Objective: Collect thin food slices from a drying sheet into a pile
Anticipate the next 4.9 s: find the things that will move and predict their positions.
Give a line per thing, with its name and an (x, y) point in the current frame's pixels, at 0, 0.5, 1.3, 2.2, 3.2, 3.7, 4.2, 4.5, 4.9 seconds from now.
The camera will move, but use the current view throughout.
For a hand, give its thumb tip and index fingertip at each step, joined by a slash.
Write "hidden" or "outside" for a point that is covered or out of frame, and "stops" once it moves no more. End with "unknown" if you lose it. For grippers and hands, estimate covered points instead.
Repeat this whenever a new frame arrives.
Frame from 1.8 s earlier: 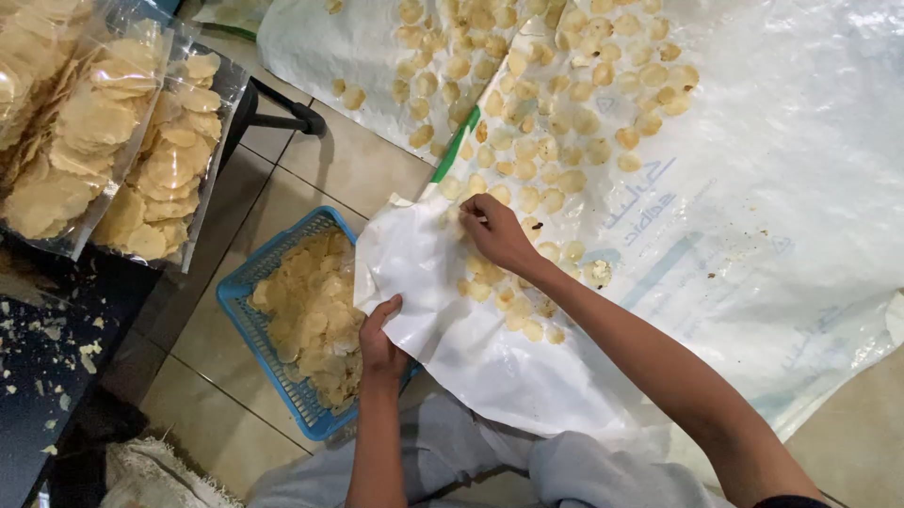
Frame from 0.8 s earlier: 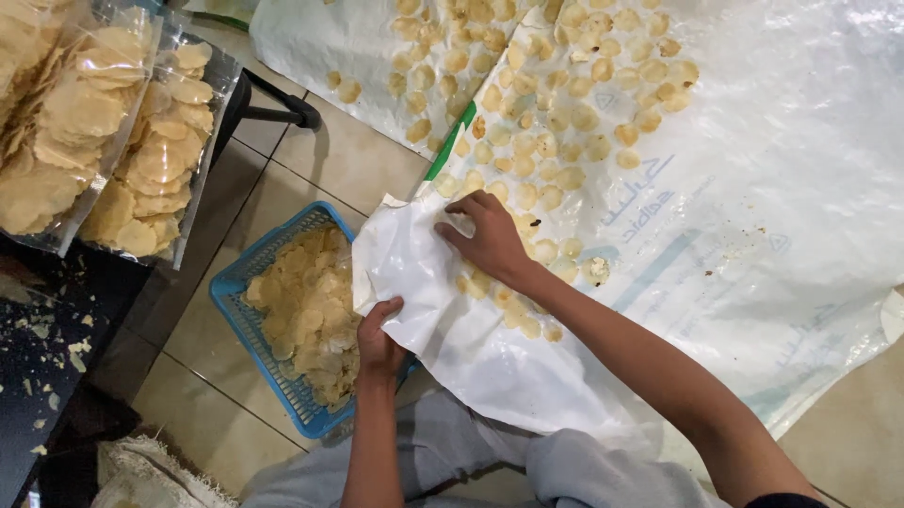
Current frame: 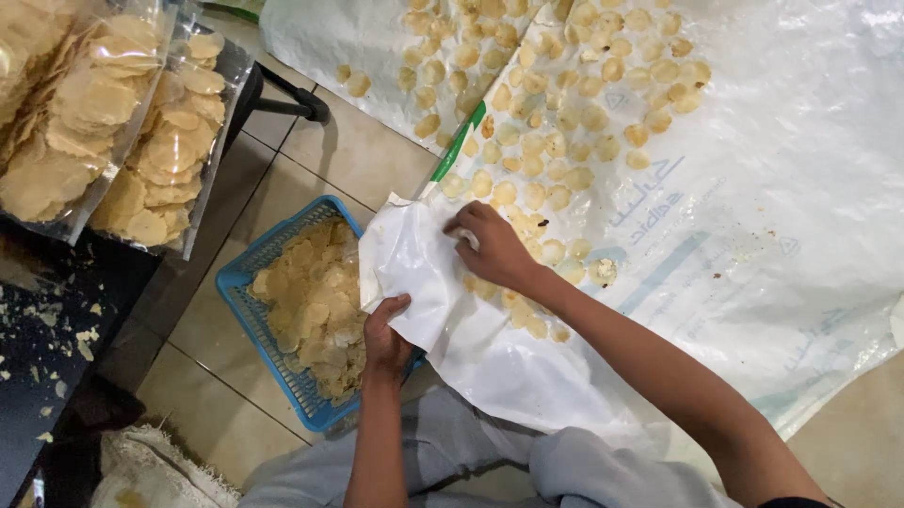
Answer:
left hand: (404, 300)/(410, 281) (400, 294)/(404, 271) (394, 297)/(402, 275) (390, 306)/(387, 281) (382, 307)/(379, 289) stops
right hand: (459, 241)/(451, 232) (501, 283)/(509, 265) (508, 269)/(520, 243) (502, 287)/(503, 285) (483, 260)/(491, 262) (532, 241)/(531, 238) (494, 271)/(499, 267) (532, 241)/(531, 238) (496, 298)/(504, 273)

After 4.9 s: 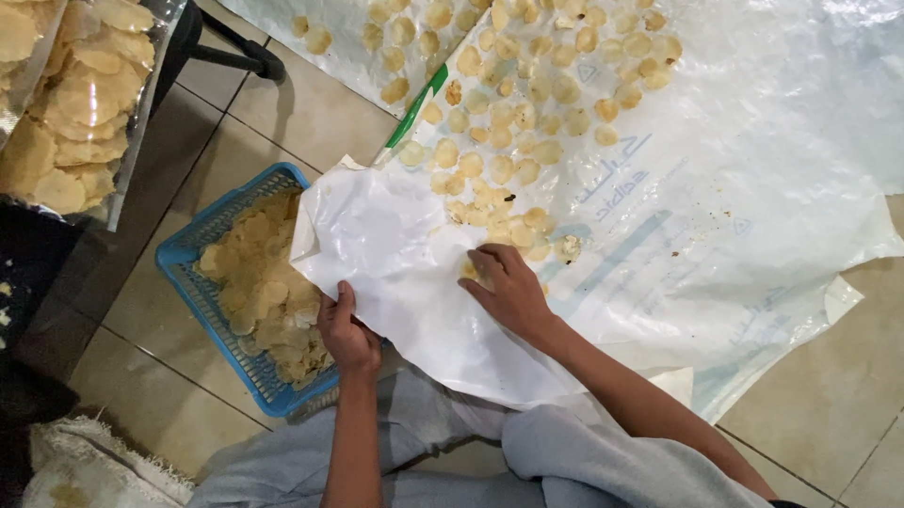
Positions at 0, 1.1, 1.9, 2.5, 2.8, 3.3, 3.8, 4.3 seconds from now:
bunch of thin yellow slices: (528, 230) (528, 230) (528, 230) (528, 230) (528, 230) (553, 224) (553, 218) (551, 216)
left hand: (340, 288)/(341, 273) (338, 285)/(335, 265) (337, 282)/(339, 268) (333, 288)/(333, 274) (329, 284)/(332, 271) (319, 292)/(295, 281) (401, 319)/(380, 305) (383, 321)/(386, 314)
right hand: (463, 278)/(471, 253) (487, 287)/(492, 293) (529, 280)/(539, 263) (501, 307)/(505, 306) (531, 265)/(545, 244) (543, 246)/(547, 241) (517, 259)/(531, 246) (527, 264)/(529, 263)

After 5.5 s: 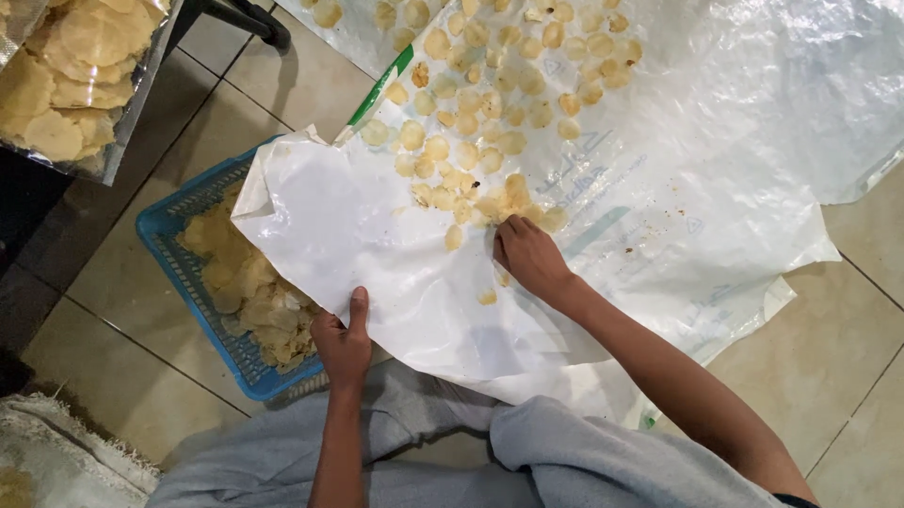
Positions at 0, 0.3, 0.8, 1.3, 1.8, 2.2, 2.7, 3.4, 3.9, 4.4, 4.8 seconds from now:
bunch of thin yellow slices: (520, 206) (520, 206) (530, 202) (537, 191) (544, 187) (543, 188) (510, 241) (557, 260) stops
left hand: (353, 302)/(356, 296) (352, 304)/(356, 295) (349, 303)/(354, 295) (348, 302)/(348, 290) (351, 299)/(350, 286) (351, 299)/(349, 287) (349, 307)/(348, 298) (347, 297)/(345, 283) (345, 306)/(343, 293) (345, 298)/(342, 282) (344, 298)/(343, 284)
right hand: (500, 241)/(507, 244) (497, 248)/(503, 249) (562, 209)/(565, 209) (540, 213)/(544, 207) (519, 249)/(524, 242) (558, 210)/(560, 208) (490, 255)/(495, 248) (501, 219)/(509, 213) (490, 207)/(494, 192) (474, 222)/(482, 205) (482, 210)/(484, 205)

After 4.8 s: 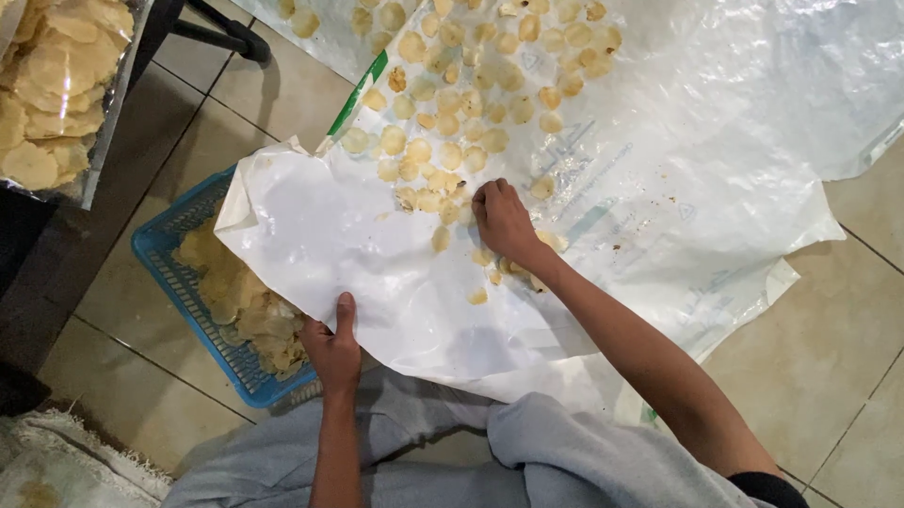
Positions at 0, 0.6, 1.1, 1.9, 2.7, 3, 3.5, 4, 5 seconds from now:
right hand: (478, 209)/(479, 204) (448, 223)/(461, 204) (450, 215)/(454, 213) (479, 195)/(474, 193) (465, 217)/(464, 206) (443, 233)/(459, 212) (449, 210)/(450, 207) (446, 206)/(444, 206) (418, 209)/(425, 203)

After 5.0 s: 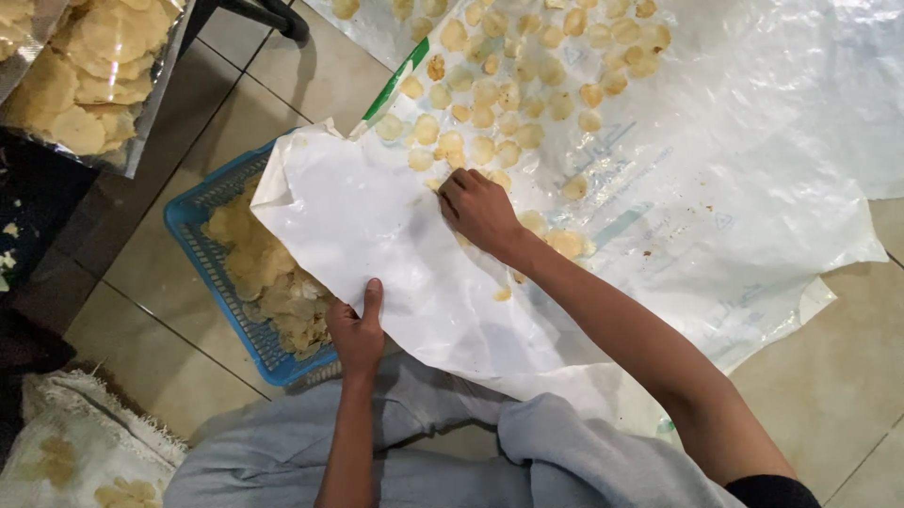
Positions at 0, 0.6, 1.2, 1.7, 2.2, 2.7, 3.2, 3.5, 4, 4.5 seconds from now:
bunch of thin yellow slices: (561, 246) (561, 246) (561, 246) (561, 246) (561, 246) (561, 246) (560, 255) (543, 254) (558, 261) (531, 274)
left hand: (364, 295)/(368, 285) (366, 297)/(371, 289) (374, 292)/(378, 284) (375, 285)/(373, 273) (368, 298)/(369, 292) (369, 295)/(371, 286) (368, 296)/(372, 290) (371, 303)/(379, 298) (394, 317)/(394, 353) (327, 222)/(290, 201)
right hand: (442, 201)/(449, 196) (472, 240)/(463, 214) (481, 204)/(484, 165) (470, 202)/(479, 179) (472, 203)/(477, 193) (522, 190)/(524, 189) (468, 272)/(470, 253) (562, 208)/(570, 176) (508, 276)/(504, 255) (471, 322)/(471, 282)

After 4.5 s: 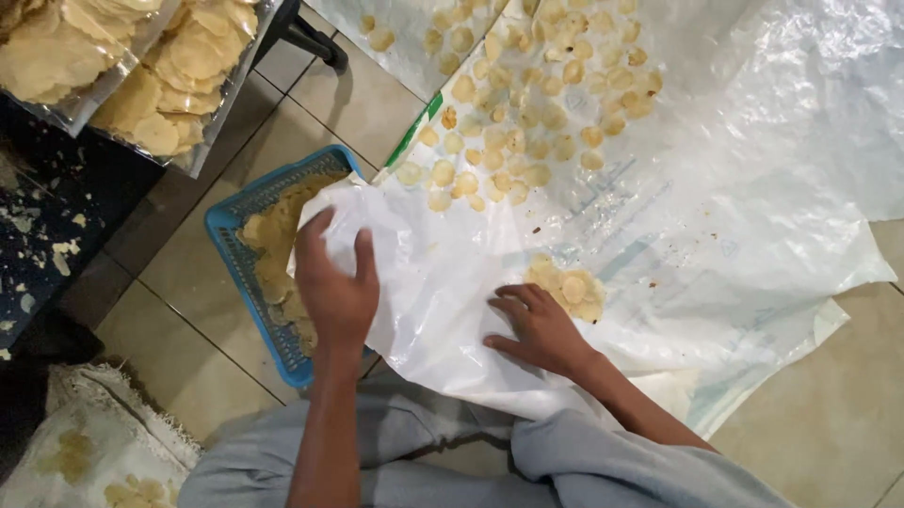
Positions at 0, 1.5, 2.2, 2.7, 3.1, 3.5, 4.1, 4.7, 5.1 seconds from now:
white plastic drying sheet: (582, 214) (571, 222) (629, 150) (618, 176) (613, 176) (605, 176) (601, 189) (577, 182) (576, 185)
left hand: (363, 232)/(332, 212) (400, 212)/(405, 224) (384, 202)/(405, 179) (374, 228)/(385, 206) (381, 232)/(392, 209) (372, 225)/(389, 203) (366, 232)/(382, 213) (392, 212)/(383, 212) (382, 216)/(378, 212)
right hand: (488, 342)/(490, 302) (433, 225)/(439, 208) (443, 202)/(434, 158) (422, 219)/(415, 180) (420, 222)/(425, 189) (422, 223)/(429, 191) (431, 217)/(441, 200) (432, 200)/(431, 187) (427, 209)/(427, 203)

